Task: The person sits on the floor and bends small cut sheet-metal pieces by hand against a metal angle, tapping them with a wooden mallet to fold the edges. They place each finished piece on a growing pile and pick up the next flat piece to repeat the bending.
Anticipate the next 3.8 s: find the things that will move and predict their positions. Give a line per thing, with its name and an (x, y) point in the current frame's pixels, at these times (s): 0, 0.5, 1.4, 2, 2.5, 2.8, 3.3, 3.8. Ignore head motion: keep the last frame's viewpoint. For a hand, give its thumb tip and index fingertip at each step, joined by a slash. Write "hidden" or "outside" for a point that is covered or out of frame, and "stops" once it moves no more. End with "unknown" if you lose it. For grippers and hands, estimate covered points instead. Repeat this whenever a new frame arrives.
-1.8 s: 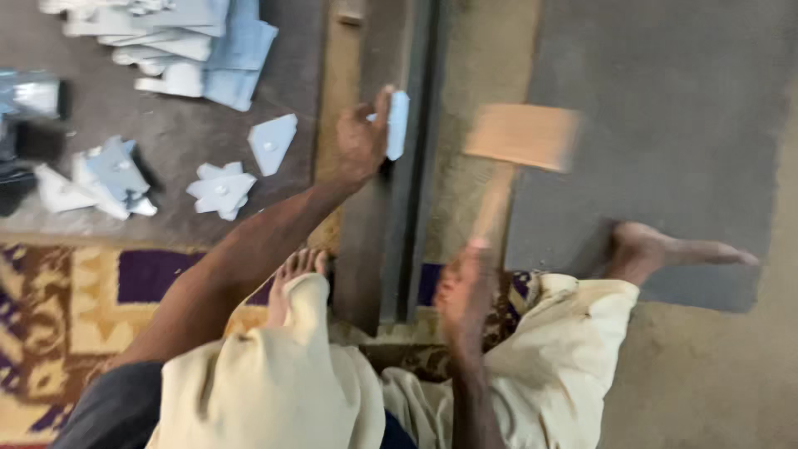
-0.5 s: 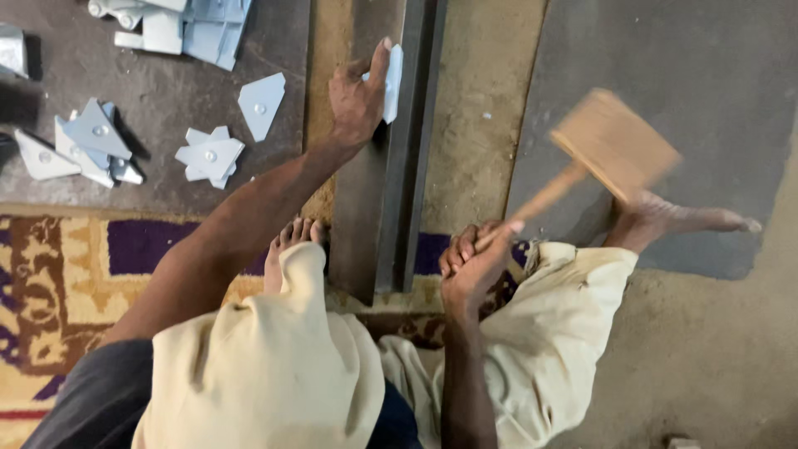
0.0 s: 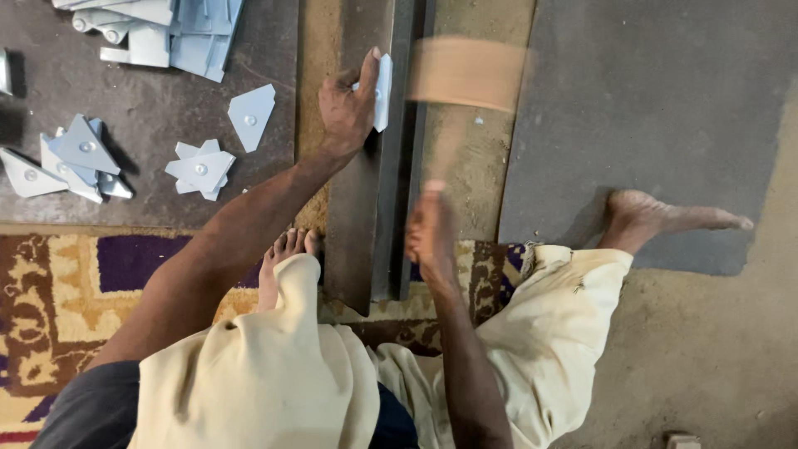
wooden mallet: (465, 81) (437, 113) (656, 104) (469, 61) (590, 132) (469, 115) (476, 162) (476, 162)
triangular sheet-metal piece: (380, 92) (370, 101) (387, 57) (388, 60) (390, 59) (390, 60) (181, 84) (23, 112)
left hand: (376, 61)/(373, 88) (368, 62)/(360, 102) (369, 5)/(360, 36) outside/(367, 35) (368, 3)/(363, 41) outside/(372, 42) (214, 106)/(206, 93) (146, 115)/(131, 81)
right hand: (459, 191)/(435, 210) (426, 204)/(413, 233) (536, 192)/(490, 203) (464, 162)/(441, 195) (501, 198)/(467, 213) (448, 214)/(435, 246) (440, 231)/(438, 259) (441, 229)/(438, 257)

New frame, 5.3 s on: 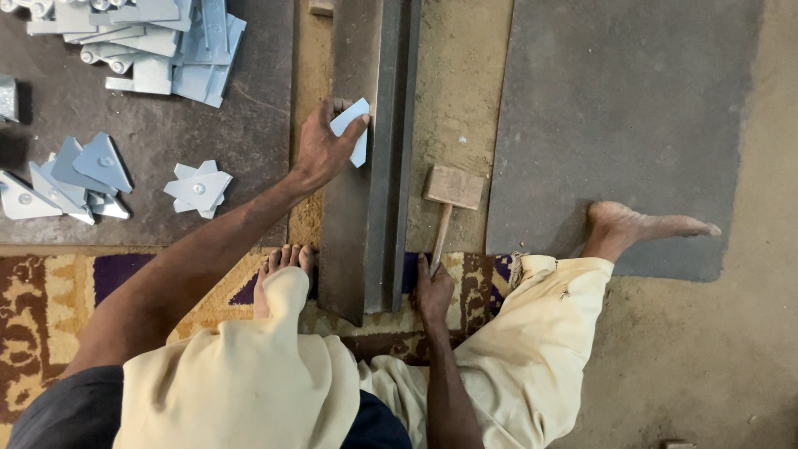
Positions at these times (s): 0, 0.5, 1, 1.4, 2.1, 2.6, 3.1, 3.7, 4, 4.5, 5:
wooden mallet: (453, 192) (453, 192) (453, 192) (454, 185) (671, 88) (685, 82) (680, 153) (449, 82) (534, 124) (489, 124) (585, 109)
triangular sheet-metal piece: (353, 128) (345, 98) (368, 106) (368, 101) (373, 104) (370, 104) (372, 102) (372, 103) (373, 100) stops
left hand: (365, 118)/(350, 114) (339, 69)/(337, 80) (359, 67)/(354, 93) (358, 63)/(359, 98) (362, 71)/(362, 105) (361, 70)/(356, 101) (363, 69)/(360, 94) (362, 71)/(354, 78) (362, 70)/(357, 99) (363, 73)/(359, 90) (368, 65)/(359, 83)
right hand: (422, 256)/(418, 275) (421, 257)/(420, 275) (421, 258)/(420, 273) (448, 241)/(430, 262) (499, 222)/(461, 228) (535, 245)/(494, 246) (497, 242)/(468, 248) (440, 183)/(426, 212) (470, 224)/(441, 240) (440, 214)/(417, 238) (476, 190)/(446, 212)

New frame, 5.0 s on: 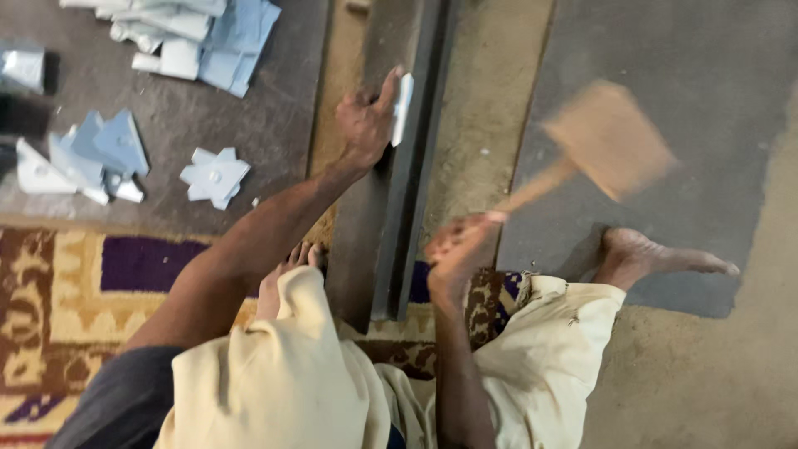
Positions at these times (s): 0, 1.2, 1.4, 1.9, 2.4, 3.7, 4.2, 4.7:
wooden mallet: (602, 146) (488, 131) (618, 169) (532, 120) (469, 178) (473, 211) stops
triangular sheet-metal piece: (401, 109) (400, 109) (400, 109) (400, 109) (402, 107) (280, 146) (106, 134) (121, 137)
left hand: (397, 78)/(385, 93) (384, 64)/(375, 90) (384, 63)/(373, 88) (384, 60)/(375, 89) (385, 55)/(372, 88) (269, 123)/(274, 136) (118, 160)/(127, 137) (219, 198)/(204, 159)
right hand: (489, 211)/(458, 228) (497, 226)/(462, 242) (524, 225)/(485, 228) (490, 209)/(459, 219) (440, 248)/(420, 278) (431, 265)/(426, 290) stops

